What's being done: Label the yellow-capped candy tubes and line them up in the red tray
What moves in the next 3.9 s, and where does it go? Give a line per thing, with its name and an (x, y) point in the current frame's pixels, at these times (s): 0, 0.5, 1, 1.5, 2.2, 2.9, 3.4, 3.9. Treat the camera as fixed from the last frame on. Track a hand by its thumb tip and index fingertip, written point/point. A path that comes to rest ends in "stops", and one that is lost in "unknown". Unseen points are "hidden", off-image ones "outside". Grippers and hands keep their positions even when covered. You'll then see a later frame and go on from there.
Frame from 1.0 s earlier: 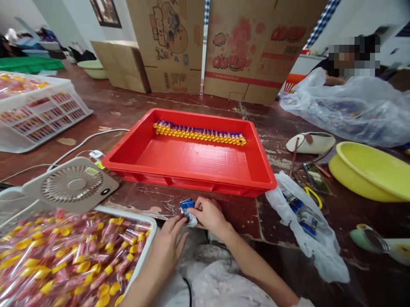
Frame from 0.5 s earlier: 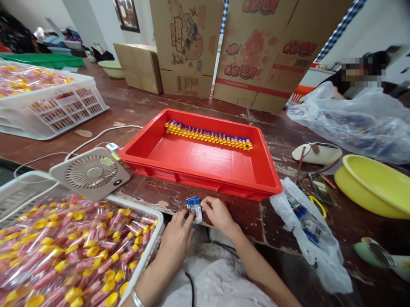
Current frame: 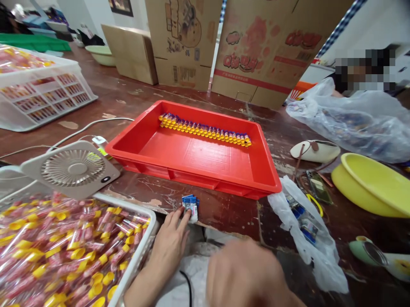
blue-topped label sleeve: (190, 207) (191, 208) (194, 207) (205, 205) (205, 200) (203, 201) (194, 204) (192, 202)
yellow-capped candy tube: hidden hidden hidden hidden (38, 241) (191, 218) (190, 213) (189, 207)
left hand: (182, 228)/(190, 212) (184, 231)/(190, 213) (182, 231)/(191, 211) (129, 230)/(137, 218) (55, 240)/(52, 234) (192, 227)/(187, 217) (193, 222)/(187, 210) (189, 214)/(185, 206)

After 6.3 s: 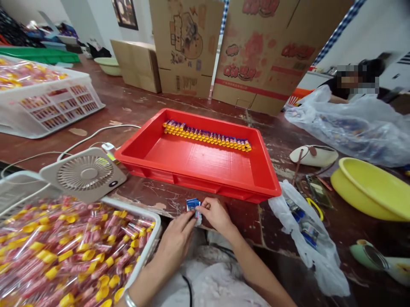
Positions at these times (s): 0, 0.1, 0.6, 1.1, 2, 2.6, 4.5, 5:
blue-topped label sleeve: (194, 209) (194, 209) (196, 211) (205, 207) (207, 203) (197, 206) (186, 123) (190, 124)
yellow-capped candy tube: hidden hidden hidden hidden (192, 219) (194, 214) (185, 125) (189, 126)
left hand: (189, 230)/(200, 220) (188, 231)/(199, 220) (189, 231)/(199, 219) (122, 245)/(126, 250) (194, 227)/(191, 219) (198, 223)/(192, 211) (189, 125)/(186, 124) (192, 125)/(189, 121)
right hand: (198, 207)/(201, 211) (198, 206)/(201, 211) (201, 207)/(203, 216) (206, 205)/(207, 209) (213, 195)/(211, 198) (200, 207)/(195, 206) unknown

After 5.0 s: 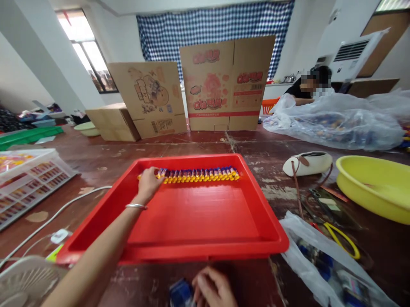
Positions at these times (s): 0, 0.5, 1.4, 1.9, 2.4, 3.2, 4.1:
blue-topped label sleeve: (182, 294) (182, 300) (194, 295) (194, 297) outside outside outside
left hand: (164, 174)/(160, 170) outside outside outside outside outside outside
right hand: (198, 270)/(192, 284) (186, 298)/(193, 302) (194, 288)/(196, 289) (195, 286)/(198, 290) outside/(189, 305) (185, 302)/outside outside

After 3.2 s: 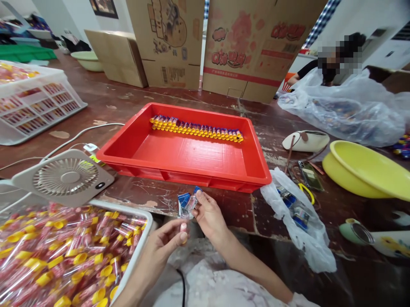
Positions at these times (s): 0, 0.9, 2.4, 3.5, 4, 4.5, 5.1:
blue-topped label sleeve: (193, 200) (190, 207) (183, 204) (176, 144) (179, 118) (177, 112) hidden
yellow-capped candy tube: (184, 226) (187, 215) (180, 208) (173, 146) (178, 120) (176, 115) hidden
left hand: (188, 233)/(189, 223) (188, 233)/(185, 213) (179, 214)/(177, 213) (175, 149)/(169, 151) (182, 119)/(178, 117) (173, 117)/(169, 116) (182, 219)/(186, 209)
right hand: (197, 191)/(196, 198) (191, 206)/(185, 207) (181, 208)/(176, 207) (197, 195)/(187, 192) (195, 163)/(189, 166) (204, 187)/(200, 197) (190, 203)/(195, 203)

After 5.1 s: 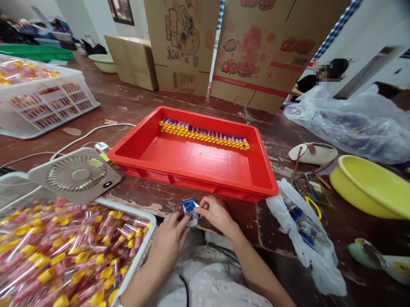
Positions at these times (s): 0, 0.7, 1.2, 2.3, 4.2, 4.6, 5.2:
blue-topped label sleeve: (191, 210) (201, 207) (206, 201) (195, 207) (192, 126) (194, 123) hidden
yellow-capped candy tube: hidden hidden (152, 227) (190, 213) (191, 128) (192, 125) hidden
left hand: (185, 226)/(190, 216) (85, 267)/(88, 271) (148, 235)/(145, 223) (189, 229)/(186, 212) (194, 127)/(191, 124) (196, 126)/(193, 123) (185, 230)/(191, 218)
right hand: (194, 209)/(199, 210) (199, 206)/(199, 207) (206, 197)/(206, 197) (194, 210)/(187, 207) unknown

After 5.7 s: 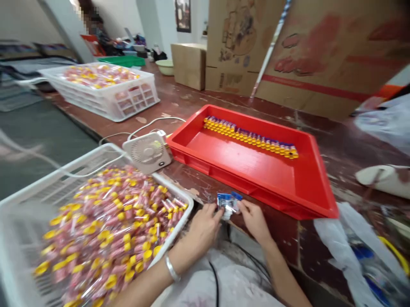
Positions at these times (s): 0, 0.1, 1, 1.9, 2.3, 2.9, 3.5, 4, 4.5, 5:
blue-topped label sleeve: (234, 203) (236, 204) (241, 202) (236, 203) (237, 201) (233, 199) (240, 193) (242, 124) (247, 124) hidden
yellow-capped candy tube: hidden hidden (151, 208) (227, 215) (230, 208) (229, 203) (236, 195) (240, 125) (245, 126) hidden
left hand: (218, 223)/(226, 213) (208, 219)/(214, 214) (159, 212)/(160, 207) (232, 221)/(225, 211) (227, 219)/(230, 204) (227, 207)/(222, 203) (235, 191)/(226, 192) (246, 122)/(241, 121) (247, 124)/(245, 122) (218, 218)/(225, 211)
right hand: (235, 202)/(237, 213) (237, 203)/(240, 210) (242, 199)/(242, 205) (236, 207)/(229, 204) (238, 203)/(229, 201) (231, 205)/(225, 205) (242, 198)/(230, 193) unknown

